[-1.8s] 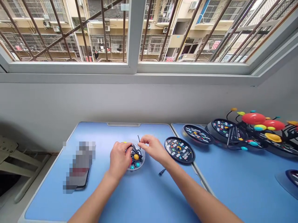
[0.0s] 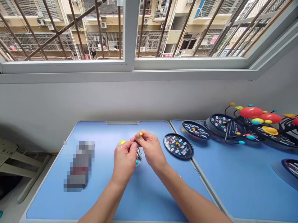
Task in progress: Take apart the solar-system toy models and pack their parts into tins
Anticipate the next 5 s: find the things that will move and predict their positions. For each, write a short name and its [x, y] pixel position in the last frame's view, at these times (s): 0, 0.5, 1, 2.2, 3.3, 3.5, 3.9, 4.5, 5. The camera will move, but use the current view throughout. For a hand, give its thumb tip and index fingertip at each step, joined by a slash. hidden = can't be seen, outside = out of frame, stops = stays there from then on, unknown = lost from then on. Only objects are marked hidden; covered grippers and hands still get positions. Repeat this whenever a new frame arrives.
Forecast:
black rod with small yellow planet: [140, 136] [137, 147] [132, 153] hidden hidden hidden hidden hidden hidden
straight black center post: hidden hidden hidden [146, 141] [179, 157] [167, 146] [143, 144] hidden hidden
black rod with small orange planet: [162, 168] [162, 168] [162, 168] [162, 168] [162, 168] [162, 168] [162, 168] [170, 166] [163, 175]
left hand: [137, 146]/[139, 156] [130, 149]/[135, 148] [129, 168]/[132, 169] [126, 167]/[132, 168] [161, 180]/[161, 181] [134, 176]/[135, 179] [119, 159]/[120, 157] [131, 177]/[133, 171] [163, 179]/[164, 182]
right hand: [139, 128]/[140, 136] [137, 147]/[135, 150] [140, 154]/[141, 157] [144, 148]/[146, 149] [175, 154]/[172, 160] [165, 143]/[163, 150] [138, 146]/[145, 151] [166, 163]/[168, 163] [167, 174]/[168, 177]

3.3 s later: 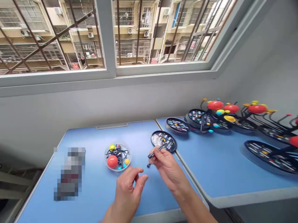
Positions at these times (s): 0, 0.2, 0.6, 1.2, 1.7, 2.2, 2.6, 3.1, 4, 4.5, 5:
straight black center post: [157, 151] [147, 142] [130, 144] hidden hidden hidden hidden hidden hidden hidden hidden
black rod with small orange planet: [150, 165] [150, 165] [150, 165] [157, 163] [148, 169] [142, 169] [141, 166] [140, 152] hidden hidden hidden
left hand: [143, 173]/[144, 175] [121, 174]/[123, 177] [107, 161]/[109, 159] [119, 176]/[121, 171] [148, 173]/[150, 176] [144, 179]/[150, 191] [142, 175]/[144, 188] [128, 159]/[132, 159] [121, 153]/[124, 161] [117, 152]/[121, 156] [105, 152]/[104, 147]
right hand: [153, 148]/[152, 154] [145, 139]/[146, 146] [125, 146]/[132, 150] [152, 159]/[154, 158] [151, 168]/[152, 171] [140, 172]/[142, 179] [138, 165]/[142, 176] [136, 157]/[137, 165] [137, 133]/[138, 137] [127, 151]/[125, 151] [157, 150]/[155, 149]

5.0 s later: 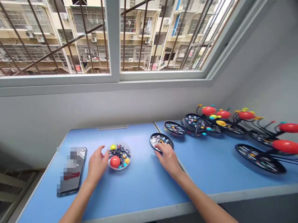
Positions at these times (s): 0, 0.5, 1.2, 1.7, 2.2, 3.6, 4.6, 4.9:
red sun half shell: [114, 162] [114, 162] [123, 159] [127, 169] [123, 180] outside outside outside
red sun half shell: [117, 162] [117, 162] [125, 159] [132, 168] [128, 179] [130, 222] stops
black round printed lid: [162, 142] [163, 142] [153, 144] stops
clear round plastic tub: [119, 157] [133, 152] [127, 155] stops
left hand: [108, 150]/[106, 146] [122, 149]/[121, 145] [120, 155]/[115, 146] [133, 175]/[132, 161] [132, 189]/[132, 169] outside/[130, 214] outside/[130, 212] outside/[127, 208]
right hand: [156, 150]/[154, 149] [163, 150]/[161, 151] [155, 152]/[154, 155] [140, 169]/[130, 167] [129, 178]/[125, 175] outside/[118, 212] outside/[122, 216] outside/[123, 207]

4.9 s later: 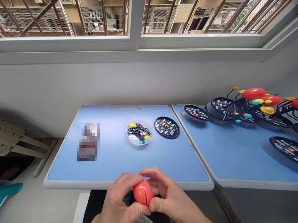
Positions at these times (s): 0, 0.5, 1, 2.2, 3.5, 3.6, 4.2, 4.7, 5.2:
red sun half shell: [140, 193] [136, 189] [134, 195] hidden [128, 187] [129, 179] [131, 180] [128, 183] [128, 183]
red sun half shell: [149, 192] [145, 186] [141, 195] hidden [136, 185] [136, 178] [140, 181] [138, 183] [138, 184]
left hand: [148, 204]/[145, 180] [143, 202]/[139, 177] [138, 186]/[147, 186] unknown
right hand: [151, 209]/[139, 178] [144, 195]/[138, 179] [134, 218]/[128, 186] unknown

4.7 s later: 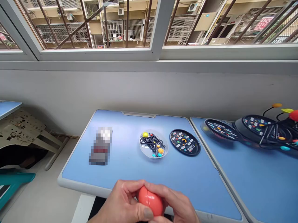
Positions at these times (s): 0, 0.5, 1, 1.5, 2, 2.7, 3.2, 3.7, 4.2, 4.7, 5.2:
red sun half shell: [145, 199] [144, 200] [143, 201] [144, 210] [147, 206] [147, 208] [144, 203] [142, 204] [145, 179] [144, 171] [148, 180]
red sun half shell: [156, 203] [156, 203] [154, 205] [155, 214] [159, 210] [160, 212] [155, 208] [152, 207] [156, 181] [155, 172] [157, 177]
left hand: [156, 214]/[159, 208] [155, 211]/[158, 206] [154, 216]/[156, 205] outside/[151, 203] [158, 222]/[157, 203] [156, 218]/[157, 207] [153, 217]/[150, 187] outside/[153, 194] [164, 190]/[161, 183] [157, 184]/[155, 169] [156, 191]/[160, 164]
right hand: [150, 220]/[146, 186] [153, 221]/[146, 193] [152, 220]/[148, 193] outside/[146, 207] [153, 219]/[150, 203] [154, 217]/[158, 202] [153, 214]/[148, 198] [150, 215]/[143, 191] [154, 188]/[149, 170] [164, 182]/[147, 160] [153, 180]/[146, 173]

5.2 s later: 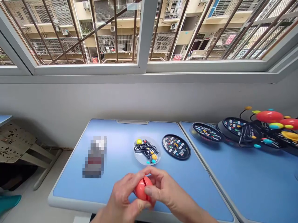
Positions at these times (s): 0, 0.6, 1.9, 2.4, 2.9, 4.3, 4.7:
red sun half shell: [140, 190] [140, 194] outside outside outside [149, 153] [149, 153]
red sun half shell: [149, 185] [150, 193] outside outside outside [157, 146] [157, 146]
left hand: [149, 200]/[150, 172] [151, 207]/[154, 182] unknown
right hand: [144, 189]/[139, 182] [143, 180]/[146, 181] outside unknown

